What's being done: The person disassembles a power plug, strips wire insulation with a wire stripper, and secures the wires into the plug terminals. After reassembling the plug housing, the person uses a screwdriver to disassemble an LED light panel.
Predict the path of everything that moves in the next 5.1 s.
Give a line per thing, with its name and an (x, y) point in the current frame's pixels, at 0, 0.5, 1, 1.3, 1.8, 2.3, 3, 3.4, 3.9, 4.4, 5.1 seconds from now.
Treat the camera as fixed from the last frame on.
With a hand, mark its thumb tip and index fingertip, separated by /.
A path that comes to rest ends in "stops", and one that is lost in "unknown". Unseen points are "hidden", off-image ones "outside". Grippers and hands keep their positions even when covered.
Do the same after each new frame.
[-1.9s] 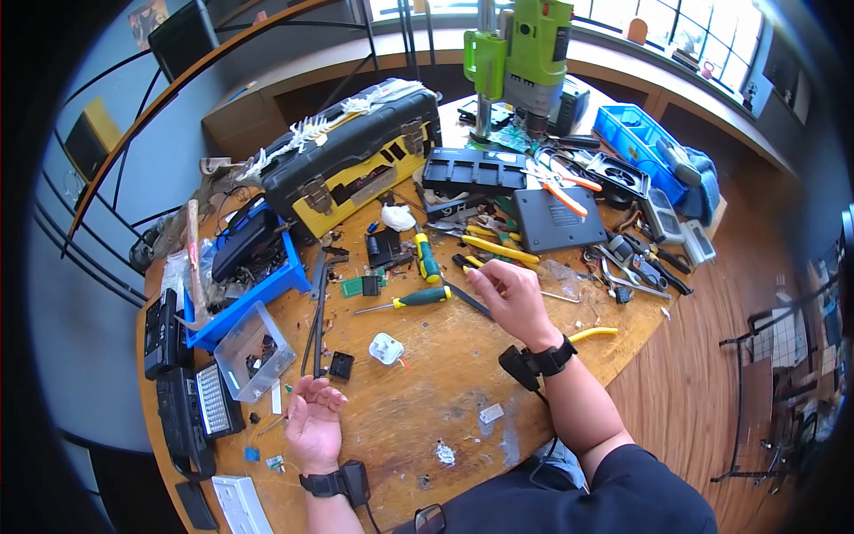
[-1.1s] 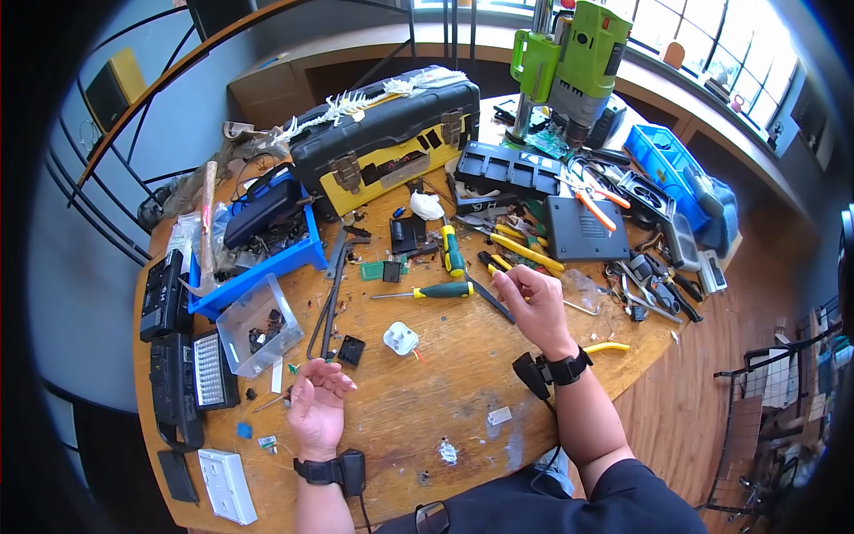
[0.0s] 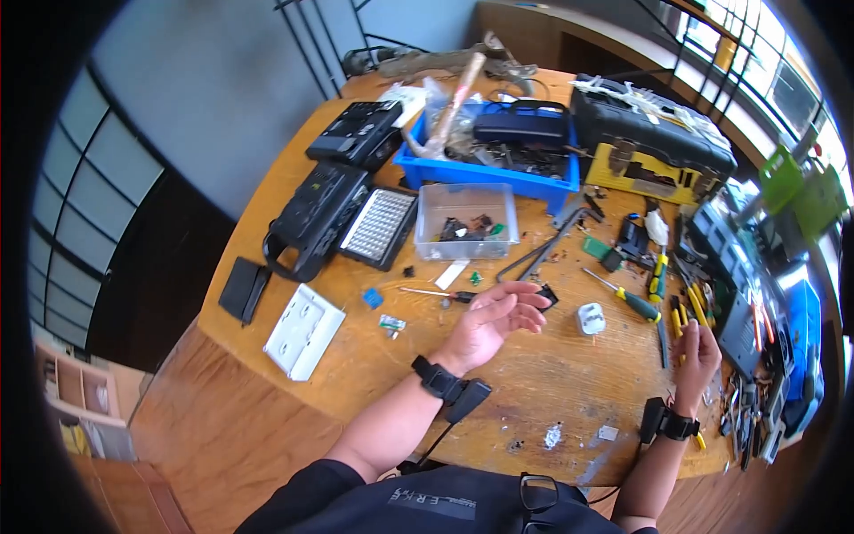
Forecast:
black LED light panel: (379, 227) (379, 227) (379, 227) (379, 227) (379, 227) (379, 227) (379, 227) (387, 222) (384, 235) (579, 308) (581, 326)
right hand: (694, 323)/(683, 332) (695, 323)/(683, 332) (693, 323)/(682, 331) (691, 322)/(680, 332) (693, 323)/(681, 337) (693, 324)/(682, 338) (693, 326)/(682, 340) (693, 326)/(682, 339) (691, 328)/(680, 340) (642, 372)/(644, 318) (628, 388)/(636, 303)

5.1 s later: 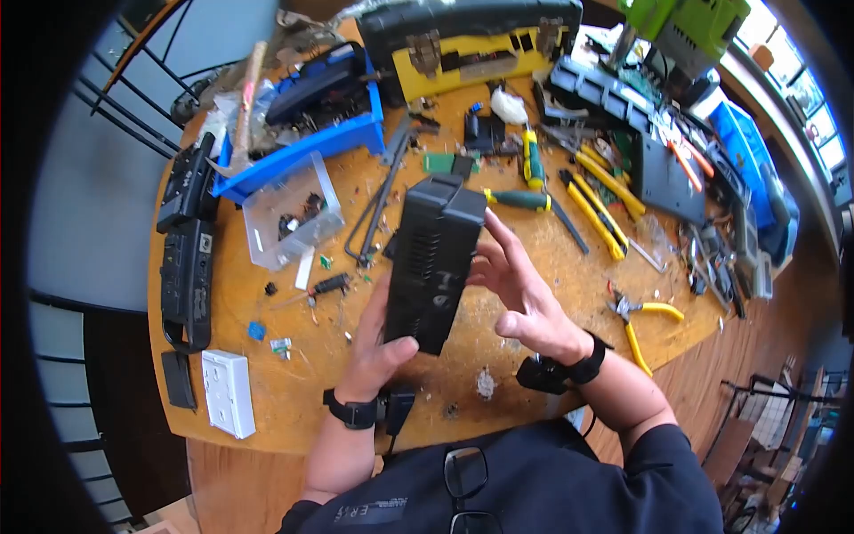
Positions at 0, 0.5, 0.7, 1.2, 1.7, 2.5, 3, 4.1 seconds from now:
black LED light panel: (435, 264) (475, 273) (469, 288) (454, 297) (492, 270) (449, 316) (361, 275) (361, 283)
white power plug: (463, 241) (463, 241) (463, 241) (463, 241) (463, 241) (463, 241) (456, 238) (697, 256)
left hand: (414, 345)/(416, 262) (456, 360)/(430, 260) (457, 357)/(421, 253) (458, 355)/(412, 252) (406, 304)/(396, 249) (436, 339)/(445, 287) (323, 289)/(373, 260) (325, 285)/(365, 270)
right hand: (499, 330)/(487, 208) (483, 305)/(474, 231) (481, 299)/(473, 229) (468, 313)/(469, 228) (545, 249)/(488, 236) (488, 281)/(443, 289) (453, 292)/(449, 257) (698, 246)/(702, 245)

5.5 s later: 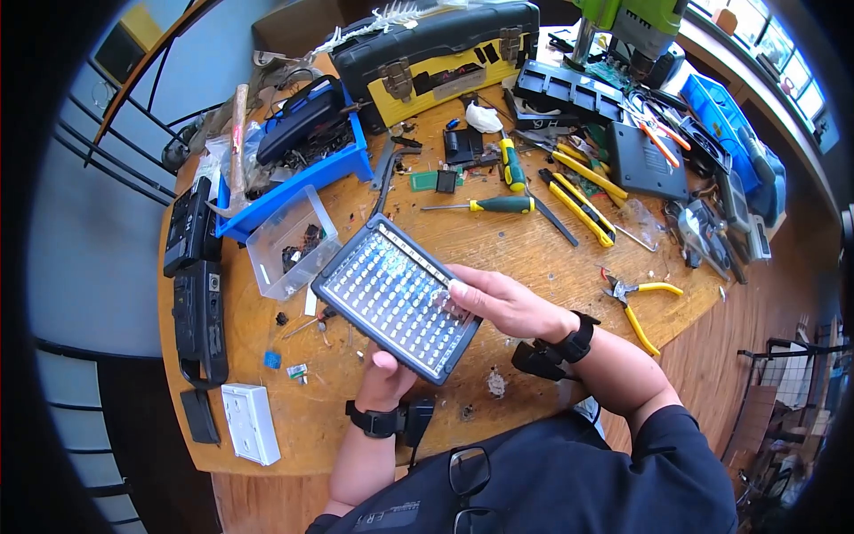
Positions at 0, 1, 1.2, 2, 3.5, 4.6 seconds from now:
black LED light panel: (398, 298) (381, 293) (383, 294) (395, 295) (386, 294) (345, 290)
black rectangular bezel frame: hidden hidden hidden hidden (386, 294) (466, 165)
left hand: (383, 363)/(412, 290) (355, 360)/(386, 289) (377, 365)/(389, 296) (415, 362)/(391, 290) (343, 346)/(383, 288) (290, 321)/(335, 253)
right hand: (454, 283)/(425, 277) (453, 304)/(458, 296) (452, 303)/(462, 298) (455, 303)/(463, 290) (461, 314)/(467, 311) (522, 217)/(516, 220)

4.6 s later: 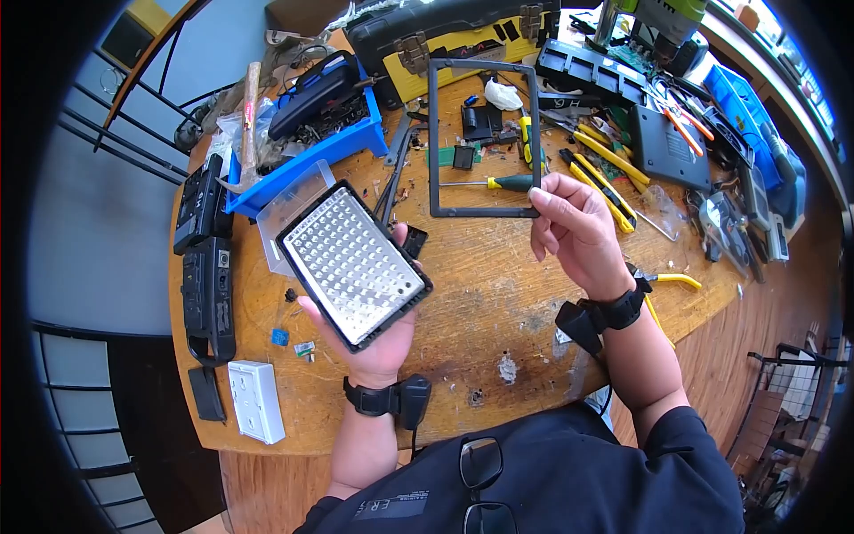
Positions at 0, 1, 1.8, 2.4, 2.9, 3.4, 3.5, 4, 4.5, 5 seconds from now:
black LED light panel: (354, 266) (373, 270) (399, 275) (444, 298) (455, 299) stops
black rectangular bezel frame: (484, 138) (472, 171) (476, 165) stops
perforated silver reflector plate: (352, 266) (373, 270) (399, 275) (447, 301) (465, 303) (469, 303) (470, 304) (477, 306) (474, 310) (471, 314)
left hand: (295, 297)/(345, 228) (308, 305)/(359, 226) (333, 315)/(396, 230) (399, 349)/(431, 291) (424, 341)/(445, 287) (423, 341)/(448, 285) (426, 341)/(451, 285) (419, 336)/(445, 281) (409, 337)/(441, 285) (406, 337)/(438, 283)
right hand: (542, 194)/(536, 197) (510, 201)/(509, 210) (512, 201)/(510, 183) (494, 262)/(490, 218) (491, 250)/(505, 227) (494, 252)/(515, 232) (494, 255)/(514, 234) (495, 268)/(524, 236) (507, 264)/(506, 242) (511, 273)/(510, 259)

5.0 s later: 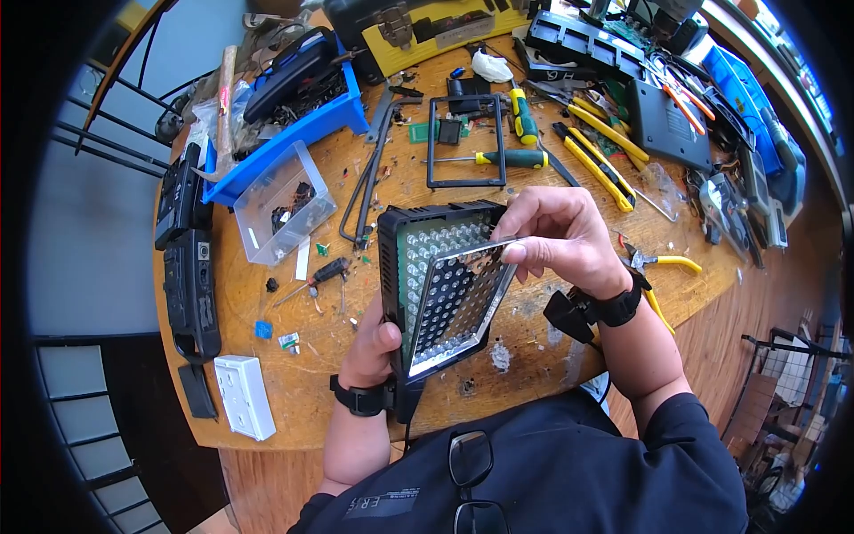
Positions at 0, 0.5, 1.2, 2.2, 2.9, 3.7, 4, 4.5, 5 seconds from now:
black LED light panel: (439, 288) (434, 283) (442, 303) (354, 269) (374, 272) (446, 259) (446, 258) (441, 266) (442, 268)
perforated silver reflector plate: (459, 306) (454, 293) (475, 271) (469, 219) (476, 233) hidden hidden hidden hidden
left hand: (387, 333)/(424, 268) (379, 308)/(419, 270) (414, 338)/(450, 276) (280, 337)/(365, 212) (357, 351)/(376, 270) (421, 357)/(393, 260) (372, 338)/(389, 257) (401, 316)/(387, 240) (405, 318)/(389, 242)
right hand: (503, 258)/(502, 242) (491, 240)/(492, 236) (511, 199)/(507, 197) (510, 206)/(502, 168) (508, 212)/(512, 183) (498, 217)/(479, 190) (499, 206)/(488, 186) (493, 211)/(482, 189) (494, 212)/(482, 188)

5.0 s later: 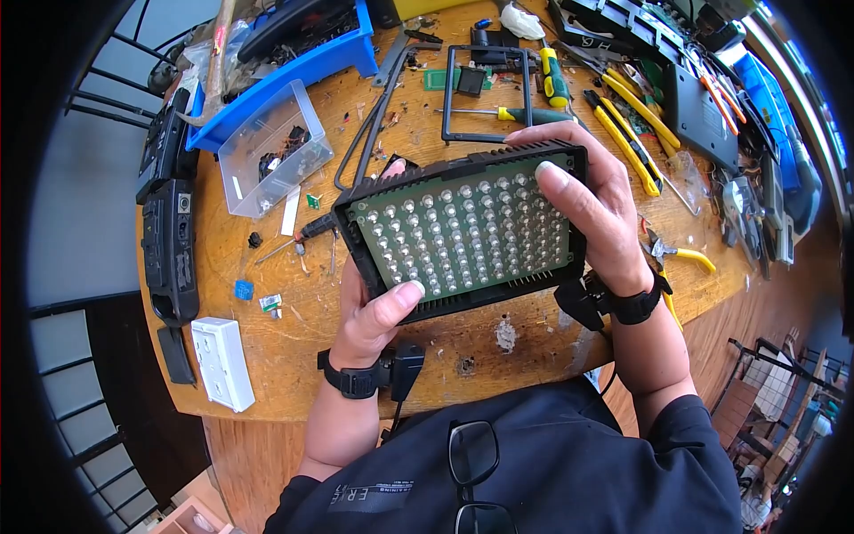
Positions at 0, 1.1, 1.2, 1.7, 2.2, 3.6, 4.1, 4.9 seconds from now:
black LED light panel: (462, 232) (413, 187) (409, 186) (399, 184) (373, 174) (193, 268) (198, 266) (317, 174)
green and yellow screwdriver: (524, 115) (524, 115) (524, 115) (524, 115) (524, 115) (524, 115) (524, 115) (564, 128)
left hand: (412, 291)/(394, 197) (314, 245)/(379, 190) (305, 244)/(372, 189) (284, 243)/(347, 185) (274, 237)/(327, 194) (219, 256)/(256, 168) (217, 254)/(250, 169) (232, 261)/(305, 180)
right hand: (538, 171)/(521, 143) (715, 261)/(726, 234) (715, 265)/(727, 236) (712, 247)/(719, 231) (717, 275)/(729, 262) (696, 238)/(705, 224) (666, 226)/(677, 208) (601, 157)/(611, 134)

